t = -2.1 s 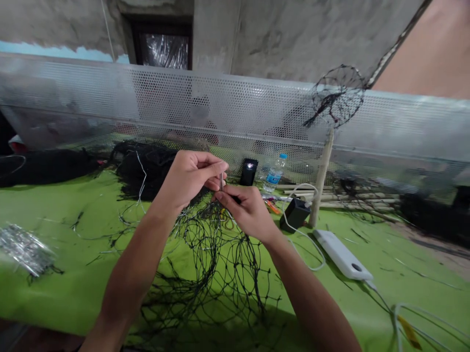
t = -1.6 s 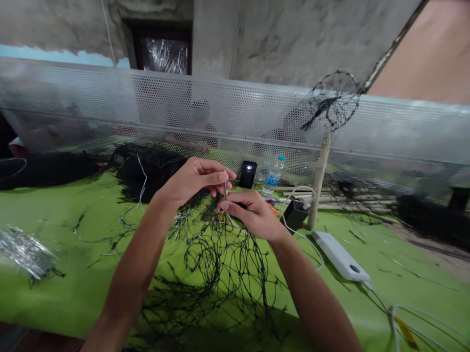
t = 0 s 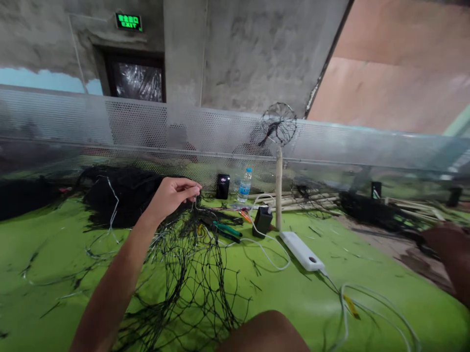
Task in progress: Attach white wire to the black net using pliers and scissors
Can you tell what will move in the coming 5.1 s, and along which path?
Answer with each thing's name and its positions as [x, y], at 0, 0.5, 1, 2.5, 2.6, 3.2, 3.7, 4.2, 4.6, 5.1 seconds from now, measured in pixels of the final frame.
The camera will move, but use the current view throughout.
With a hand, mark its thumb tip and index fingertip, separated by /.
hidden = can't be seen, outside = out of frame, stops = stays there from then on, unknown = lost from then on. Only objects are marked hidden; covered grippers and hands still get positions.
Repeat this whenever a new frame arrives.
black mesh net: [187, 274] [189, 273] [168, 287] [187, 270] [186, 271] [184, 274] [180, 278] [175, 281] [171, 276] [178, 271]
pronged metal wire hoop: [196, 207] [190, 208] [187, 201] [191, 203] [194, 203] [196, 204] [189, 205] stops
left hand: [201, 189]/[202, 189] [197, 189]/[198, 188] [194, 187]/[195, 186] [197, 179]/[197, 172] [199, 182]/[199, 181] [202, 186]/[201, 187] [197, 188]/[198, 187] [197, 192]/[200, 191] [200, 190]/[200, 190] [202, 186]/[198, 189]

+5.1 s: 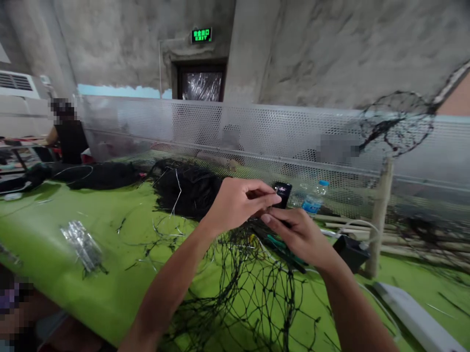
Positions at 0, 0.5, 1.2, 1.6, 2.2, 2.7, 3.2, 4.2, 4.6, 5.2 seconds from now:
black mesh net: [246, 288] [249, 285] [248, 294] [246, 293] [246, 296] [246, 293] [247, 284] [249, 143] [240, 226] [238, 273]
pronged metal wire hoop: [262, 215] [264, 215] [262, 209] [257, 212] [261, 209] [261, 202] [246, 182] [215, 105] [204, 113] [248, 180]
left hand: [286, 196]/[276, 198] [289, 202]/[280, 204] [286, 194]/[277, 195] [279, 195]/[281, 193] [280, 189]/[282, 194] [270, 177]/[274, 179] [230, 157]/[238, 155] [191, 86]/[189, 65] [181, 111]/[165, 74] [234, 166]/[249, 156]
right hand: [260, 214]/[283, 230] [259, 221]/[278, 241] [258, 216]/[271, 234] [254, 214]/[274, 235] [256, 213]/[263, 228] [257, 209]/[261, 216] [275, 212]/[270, 186] [306, 133]/[293, 116] [299, 224]/[283, 187] [280, 192]/[276, 178]

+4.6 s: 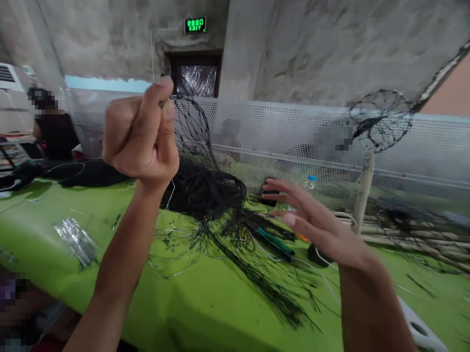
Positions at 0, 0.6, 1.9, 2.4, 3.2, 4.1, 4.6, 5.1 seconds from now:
black mesh net: [224, 220] [220, 262] [224, 263] [230, 268] [232, 271] [233, 279] [231, 277] [232, 275]
pronged metal wire hoop: [189, 117] [232, 178] [247, 190] [251, 192] [247, 201] [245, 207] [237, 202] [237, 201]
left hand: [167, 116]/[151, 80] [220, 165]/[232, 157] [240, 190]/[237, 191] [245, 193]/[245, 196] [244, 204]/[242, 210] [247, 205]/[242, 213] [236, 201]/[229, 208] [239, 194]/[230, 199]
right hand: [280, 218]/[267, 184] [263, 190]/[261, 176] [253, 190]/[243, 182] [259, 191]/[247, 190] [251, 197]/[248, 202] [249, 200]/[252, 205] [238, 203]/[239, 207] [237, 203]/[238, 208]

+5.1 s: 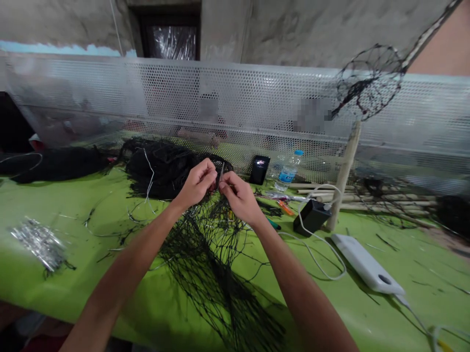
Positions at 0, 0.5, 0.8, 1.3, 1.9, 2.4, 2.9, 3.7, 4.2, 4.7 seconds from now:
black mesh net: [217, 259] [212, 257] [212, 257] [210, 261] [211, 255] [209, 272] [223, 276] [221, 262] [217, 254] [214, 245]
pronged metal wire hoop: [220, 181] [220, 183] [221, 182] [217, 184] [199, 179] [220, 195] [240, 178] [219, 174] [206, 151] [156, 139]
left hand: [221, 173]/[212, 179] [225, 168]/[222, 171] [226, 169]/[226, 171] [222, 172]/[221, 176] [187, 134]/[192, 140] [216, 174]/[223, 174] [232, 180]/[240, 157] [220, 168]/[220, 164] [193, 155]/[201, 143] [151, 131]/[153, 115]
right hand: [220, 183]/[221, 189] [219, 183]/[220, 188] [220, 182]/[218, 185] [216, 185]/[214, 187] [220, 235]/[224, 211] [249, 216]/[243, 200] [246, 175]/[239, 169] [243, 182]/[226, 168] [260, 174]/[240, 167] [248, 186]/[235, 185]

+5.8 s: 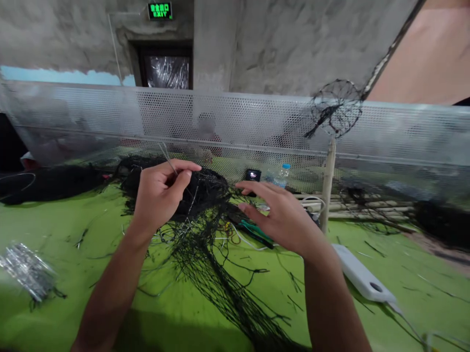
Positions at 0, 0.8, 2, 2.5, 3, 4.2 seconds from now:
black mesh net: [217, 264] [209, 263] [233, 278] [235, 281] [249, 281] [242, 273]
pronged metal wire hoop: [184, 183] [204, 190] [216, 189] [215, 190] [215, 194] [214, 199]
left hand: [188, 171]/[201, 170] [213, 186]/[217, 169] [215, 197]/[224, 173] [209, 195]/[220, 192] [224, 207]/[224, 205] [222, 220]/[222, 224]
right hand: [241, 202]/[235, 187] [205, 219]/[210, 203] [240, 192]/[242, 194] [244, 186]/[251, 194] [240, 192]/[248, 204] [230, 220]/[237, 224]

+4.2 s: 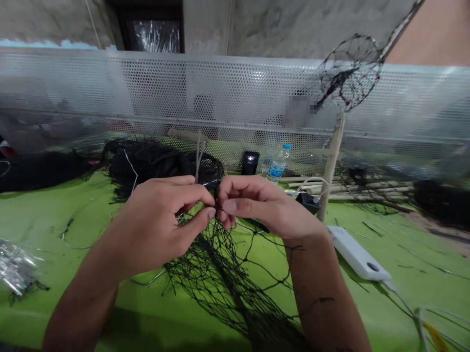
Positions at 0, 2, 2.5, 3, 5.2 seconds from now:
black mesh net: [231, 269] [199, 255] [201, 241] [199, 191] [255, 259]
pronged metal wire hoop: [201, 181] [89, 117] [23, 100] [71, 105] hidden
left hand: [209, 206]/[210, 210] [89, 121]/[86, 124] [15, 100]/[11, 111] [75, 115]/[63, 123] [230, 276]/[233, 273]
right hand: [217, 206]/[227, 211] [271, 292]/[218, 225] [207, 269]/[205, 238] [256, 199]/[247, 201] unknown

